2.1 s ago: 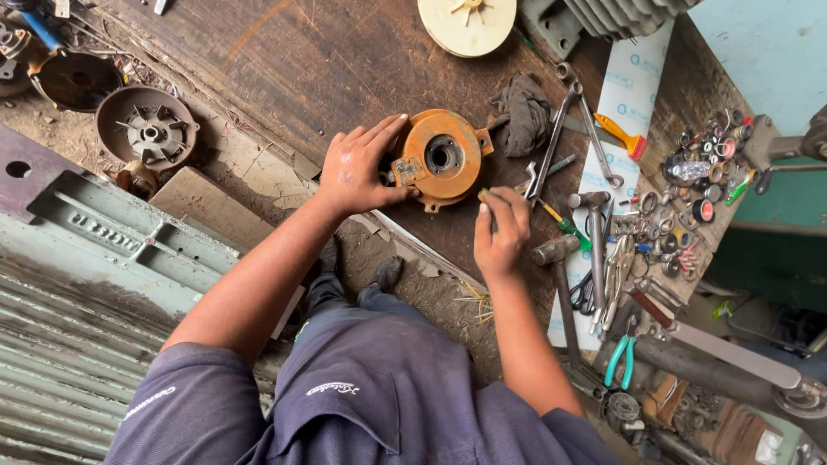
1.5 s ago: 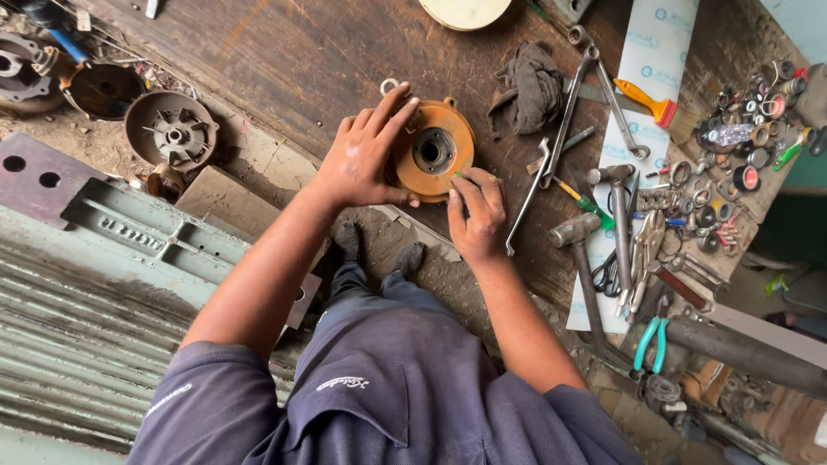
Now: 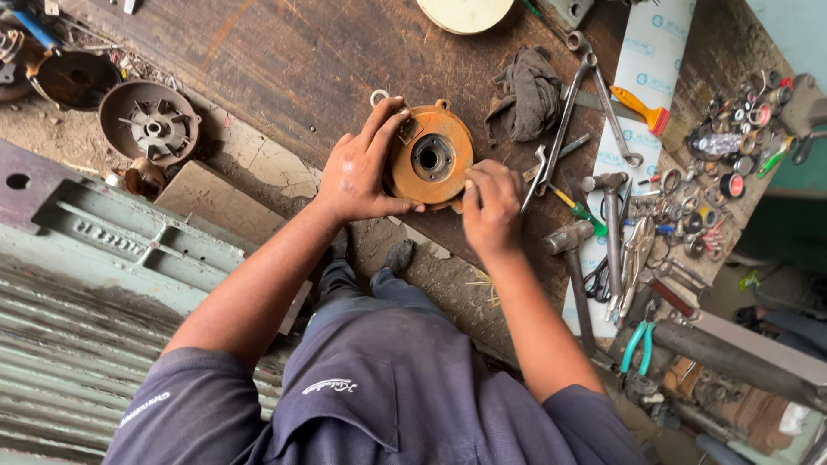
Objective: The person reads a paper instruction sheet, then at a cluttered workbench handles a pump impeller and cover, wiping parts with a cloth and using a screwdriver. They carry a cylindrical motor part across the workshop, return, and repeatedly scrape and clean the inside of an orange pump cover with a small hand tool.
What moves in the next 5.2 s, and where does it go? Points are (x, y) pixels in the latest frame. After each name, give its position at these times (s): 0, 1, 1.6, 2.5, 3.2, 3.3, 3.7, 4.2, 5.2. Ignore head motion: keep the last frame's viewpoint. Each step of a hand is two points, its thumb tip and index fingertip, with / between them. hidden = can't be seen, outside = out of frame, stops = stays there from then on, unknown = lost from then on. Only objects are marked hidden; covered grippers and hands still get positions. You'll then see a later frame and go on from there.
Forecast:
small green sandpaper piece: (470, 173) (425, 202) hidden hidden (435, 198) (463, 186) (473, 184) (486, 181) hidden
left hand: (418, 212)/(401, 110) (420, 211)/(401, 109) (419, 207)/(400, 106) (417, 206)/(398, 105) (418, 209)/(398, 106) (418, 210)/(396, 107) (429, 217)/(386, 127) stops
right hand: (451, 191)/(454, 203) (456, 193)/(451, 193) (466, 188)/(465, 180) (449, 197)/(448, 185) (450, 205)/(449, 192) (452, 204)/(452, 192) (448, 203)/(446, 190) (476, 195)/(474, 187) (445, 203)/(444, 189)

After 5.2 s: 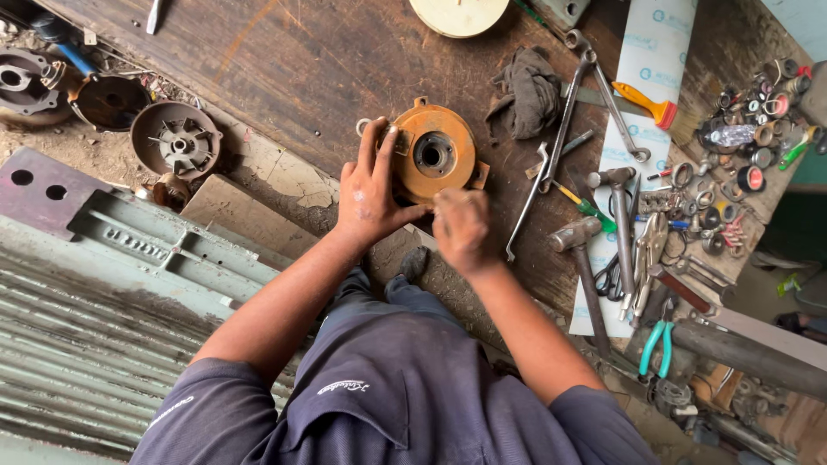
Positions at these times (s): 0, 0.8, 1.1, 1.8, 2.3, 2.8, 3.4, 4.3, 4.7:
small green sandpaper piece: hidden hidden hidden (473, 182) hidden hidden hidden hidden (484, 169)
left hand: (428, 214)/(390, 126) (428, 211)/(389, 122) (429, 210)/(393, 122) (424, 219)/(405, 111) (431, 205)/(405, 116) (430, 210)/(405, 118) (427, 209)/(404, 119) (423, 214)/(410, 118) (418, 204)/(409, 108)
right hand: (450, 203)/(449, 189) (450, 191)/(449, 184) (448, 190)/(447, 180) (474, 196)/(473, 188) (449, 193)/(445, 188) (462, 175)/(461, 172) (439, 188)/(436, 178) (447, 189)/(444, 181) (484, 178)/(483, 171)

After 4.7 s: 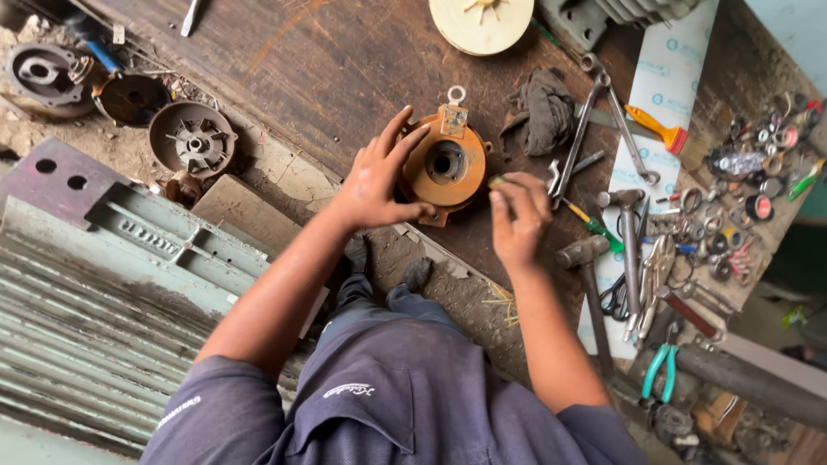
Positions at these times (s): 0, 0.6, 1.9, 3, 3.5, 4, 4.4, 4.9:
small green sandpaper piece: (496, 183) (443, 200) hidden hidden hidden hidden hidden hidden
right hand: (495, 193)/(495, 185) (450, 206)/(448, 192) (474, 195)/(471, 189) (462, 207)/(459, 208) (484, 192)/(478, 183) (484, 194)/(479, 181) (478, 203)/(472, 197) (480, 202)/(476, 193)

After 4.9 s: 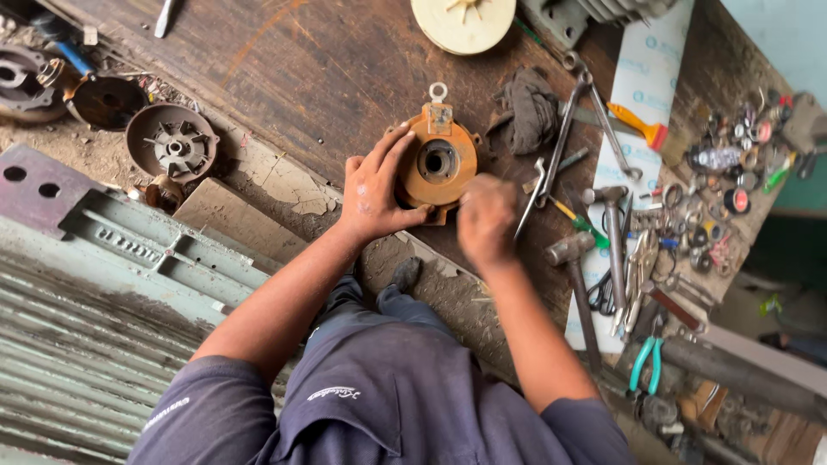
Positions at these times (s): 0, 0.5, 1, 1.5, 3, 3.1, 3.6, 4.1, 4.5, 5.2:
right hand: (465, 201)/(460, 192) (459, 207)/(454, 195) (458, 209)/(454, 199) (459, 212)/(458, 195) (445, 204)/(442, 190) (456, 195)/(453, 184) (456, 195)/(452, 184) (466, 183)/(461, 183) (456, 195)/(450, 191) (450, 198)/(444, 188)

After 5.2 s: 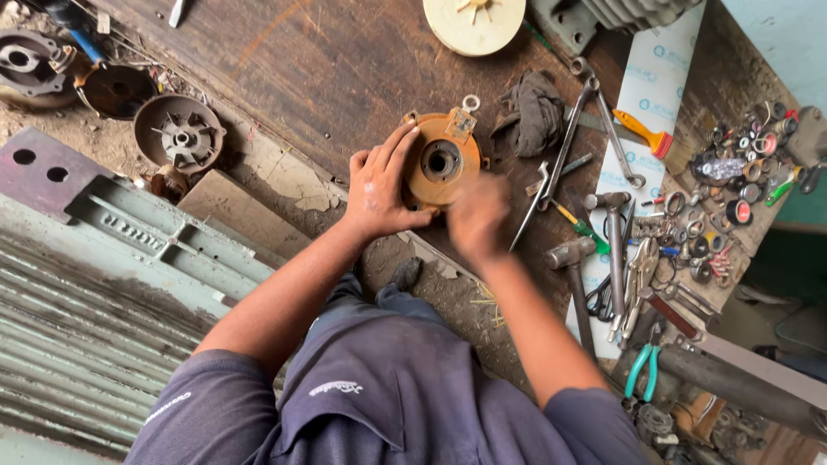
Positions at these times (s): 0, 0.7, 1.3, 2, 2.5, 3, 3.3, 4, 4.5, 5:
small green sandpaper piece: hidden (437, 202) hidden hidden (568, 219) stops
dirty grey cloth: (535, 114) (535, 114) (535, 114) (533, 111) (449, 130) (471, 207) (424, 135) (471, 191) (417, 174) (407, 183)
left hand: (431, 214)/(414, 126) (432, 220)/(416, 130) (429, 216)/(412, 124) (432, 219)/(383, 144) (385, 157)/(398, 146) (395, 123)/(406, 139) (405, 115)/(411, 135) (407, 119)/(404, 127) (408, 125)/(402, 129) (404, 121)/(391, 123)
right hand: (454, 197)/(448, 188) (456, 205)/(453, 198) (456, 208)/(451, 197) (505, 137)/(554, 88) (439, 148)/(443, 98) (478, 193)/(460, 163) (417, 141)/(420, 110) (462, 172)/(450, 146) (428, 164)/(414, 138) (416, 184)/(398, 168)

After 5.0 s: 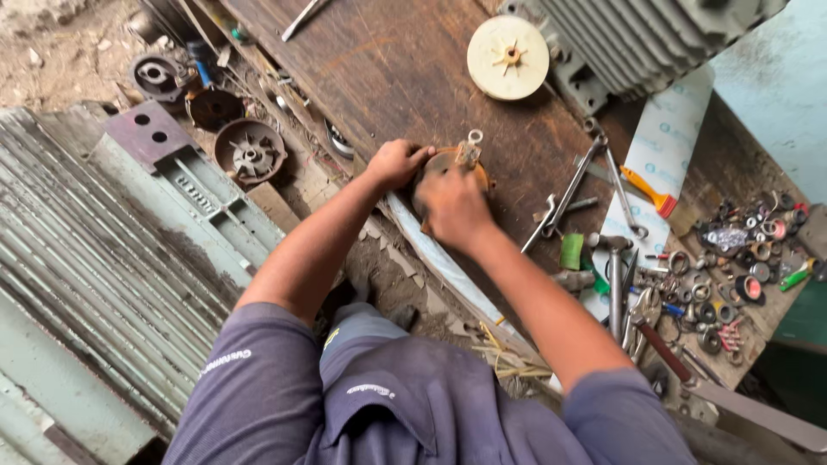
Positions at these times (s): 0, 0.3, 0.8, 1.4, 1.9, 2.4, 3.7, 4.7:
dirty grey cloth: (433, 187) (436, 187) (443, 201) (484, 206) (458, 243) (457, 260) (468, 187) (560, 135)
right hand: (440, 199)/(427, 182) (447, 193)/(435, 173) (447, 223)/(430, 209) (479, 218)/(484, 202) (468, 231)/(467, 214) (473, 238)/(468, 220) (457, 180)/(455, 164) (556, 234)/(571, 218)

